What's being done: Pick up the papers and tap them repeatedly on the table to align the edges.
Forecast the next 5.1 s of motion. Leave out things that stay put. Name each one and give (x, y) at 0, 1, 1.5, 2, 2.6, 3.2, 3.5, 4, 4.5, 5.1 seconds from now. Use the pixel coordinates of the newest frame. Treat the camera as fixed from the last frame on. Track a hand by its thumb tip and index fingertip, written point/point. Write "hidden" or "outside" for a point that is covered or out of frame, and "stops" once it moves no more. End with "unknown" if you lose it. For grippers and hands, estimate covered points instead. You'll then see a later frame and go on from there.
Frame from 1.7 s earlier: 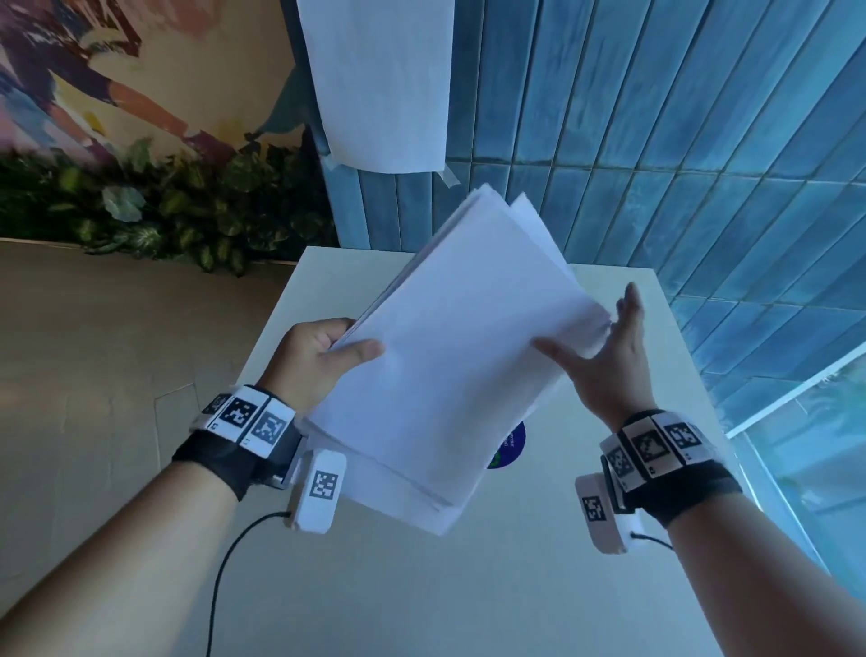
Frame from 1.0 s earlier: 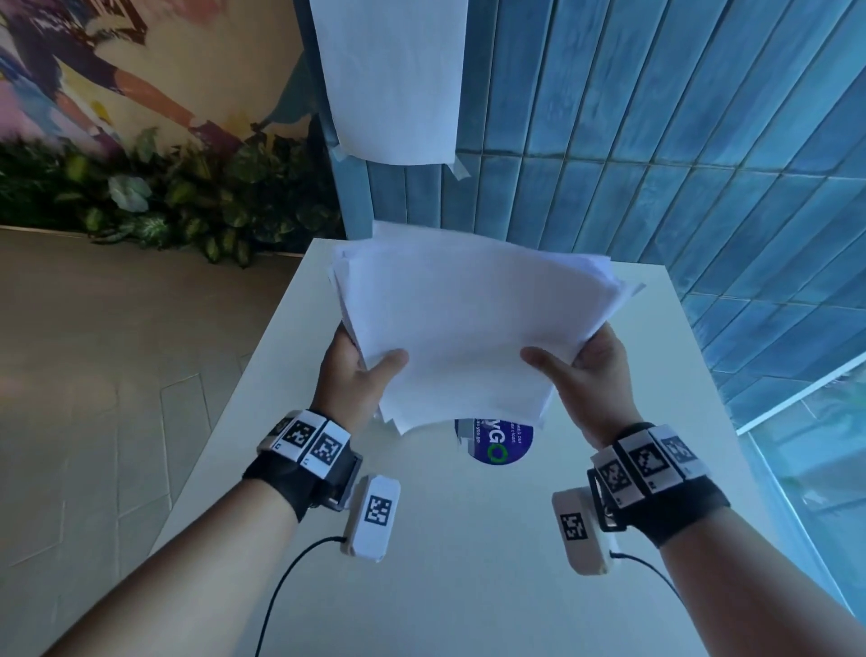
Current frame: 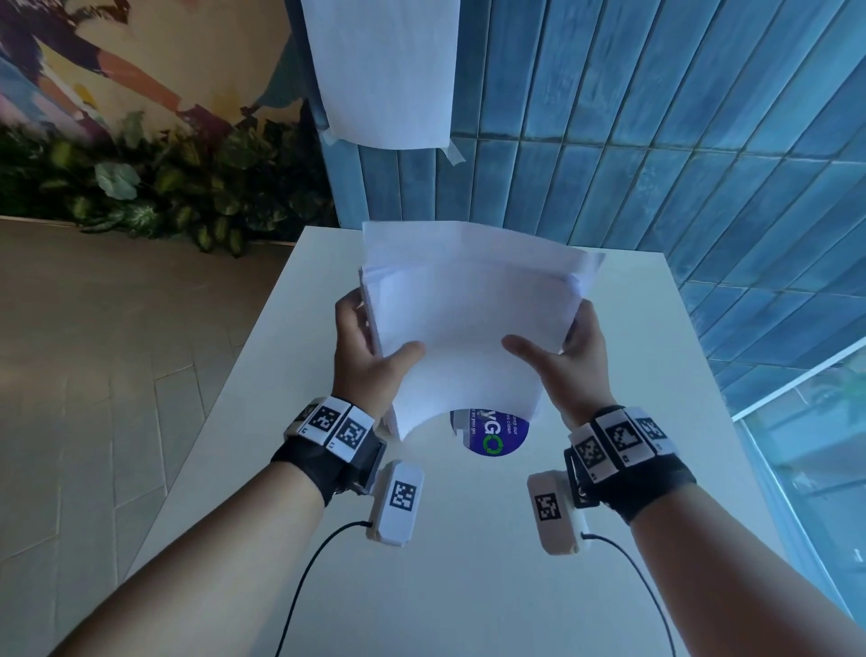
stack of white papers: (471, 322) (474, 322) (479, 346) (464, 361) (469, 365) (472, 365) (479, 366) (482, 362) (484, 364) (511, 350)
left hand: (422, 350)/(380, 295) (409, 330)/(397, 314) (426, 343)/(409, 311) (429, 352)/(409, 322) (429, 347)/(402, 311) (425, 355)/(400, 314) (434, 351)/(412, 315) (420, 324)/(413, 291) (420, 326)/(410, 297) (400, 318)/(386, 286)
right hand: (508, 342)/(544, 305) (522, 339)/(533, 331) (525, 352)/(567, 305) (414, 349)/(407, 269) (449, 342)/(399, 268) (547, 341)/(548, 307) (455, 331)/(434, 292) (465, 337)/(448, 294) (562, 336)/(567, 299) (552, 291)/(573, 298)

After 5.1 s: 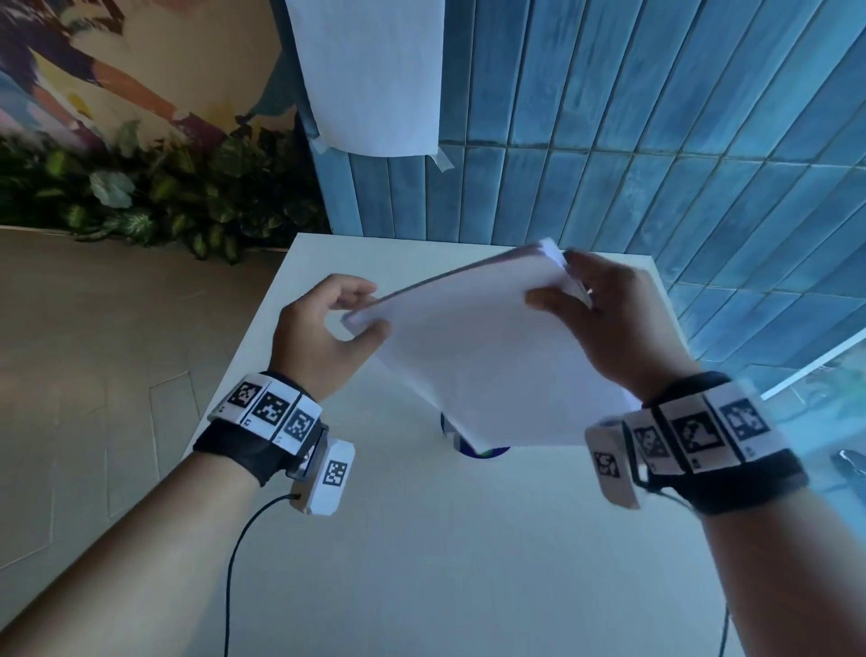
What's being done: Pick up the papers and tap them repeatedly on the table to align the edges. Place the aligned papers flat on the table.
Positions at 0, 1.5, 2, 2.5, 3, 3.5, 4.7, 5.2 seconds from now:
stack of white papers: (494, 352) (457, 414) (466, 390) (476, 353) (463, 390) (458, 416) (455, 477) (456, 475)
left hand: (386, 322)/(371, 291) (381, 381)/(379, 357) (373, 346)/(360, 327) (388, 343)/(376, 335) (382, 388)/(363, 358) (372, 372)/(370, 362) (376, 461)/(366, 435) (385, 473)/(386, 460)
right hand: (531, 293)/(553, 300) (556, 379)/(573, 368) (545, 390)/(550, 381) (547, 378)/(548, 388) (530, 400)/(542, 393) (521, 405)/(535, 395) (528, 468)/(543, 437) (525, 455)/(542, 429)

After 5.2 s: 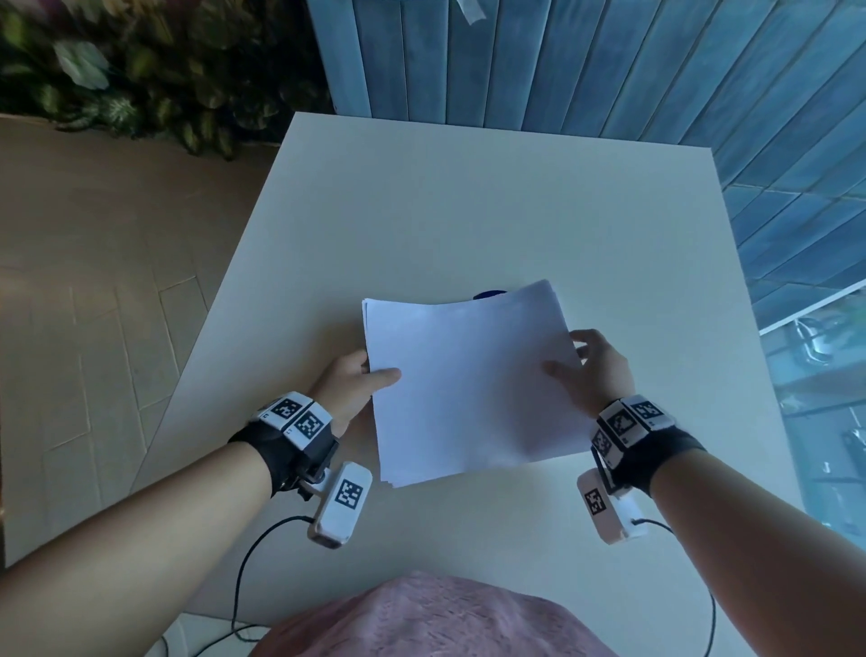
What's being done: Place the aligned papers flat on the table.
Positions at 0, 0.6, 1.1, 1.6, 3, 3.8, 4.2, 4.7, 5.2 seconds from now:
stack of white papers: (474, 382) (457, 324) (499, 361) (496, 376) (486, 374) (486, 385) (534, 225) (506, 291) (507, 289)
left hand: (400, 377)/(400, 364) (410, 355)/(406, 329) (395, 344)/(406, 360) (436, 365)/(426, 374) (444, 301)/(421, 295) (427, 330)/(418, 315) (426, 245)/(420, 219) (428, 305)/(410, 251) (429, 322)/(418, 272)
right hand: (547, 365)/(567, 339) (531, 354)/(522, 387) (541, 383)/(563, 382) (536, 389)/(552, 373) (525, 318)/(558, 315) (540, 349)/(546, 346) (603, 254)/(624, 232) (557, 313)/(592, 272) (541, 318)/(568, 288)

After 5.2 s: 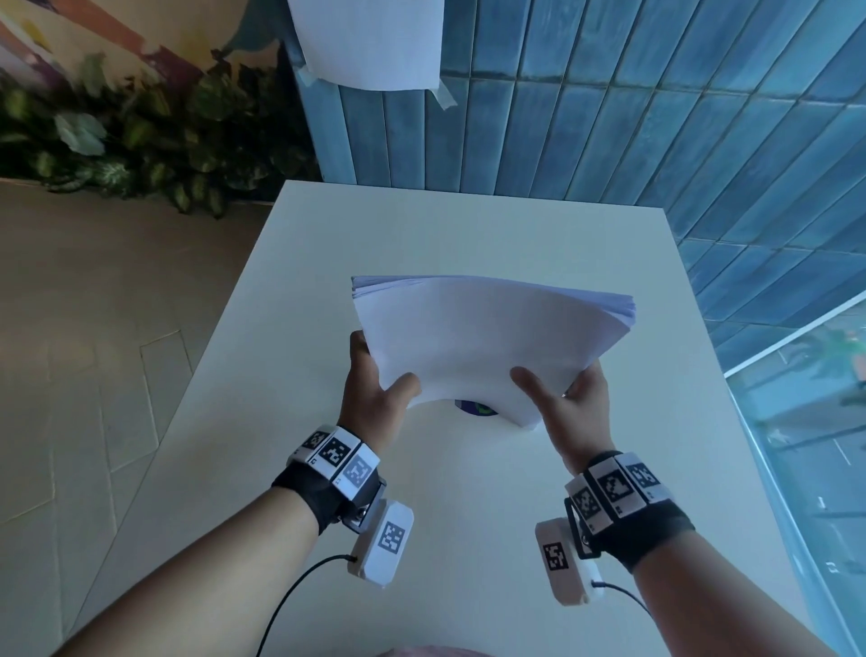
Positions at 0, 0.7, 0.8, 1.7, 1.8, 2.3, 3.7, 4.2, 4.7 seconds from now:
stack of white papers: (484, 344) (482, 340) (482, 329) (475, 344) (474, 374) (473, 394) (467, 396) stops
left hand: (412, 378)/(401, 331) (408, 365)/(398, 331) (402, 358)/(397, 326) (402, 382)/(387, 396) (407, 396)/(392, 408) (411, 417)/(393, 400) (401, 490)/(397, 464) (388, 492)/(391, 468) (389, 488)/(388, 472)
right hand: (518, 371)/(541, 341) (519, 367)/(542, 341) (522, 363)/(541, 340) (527, 386)/(542, 402) (524, 403)/(536, 418) (525, 417)/(547, 406) (523, 504)/(530, 449) (537, 501)/(537, 464) (528, 499)/(536, 487)

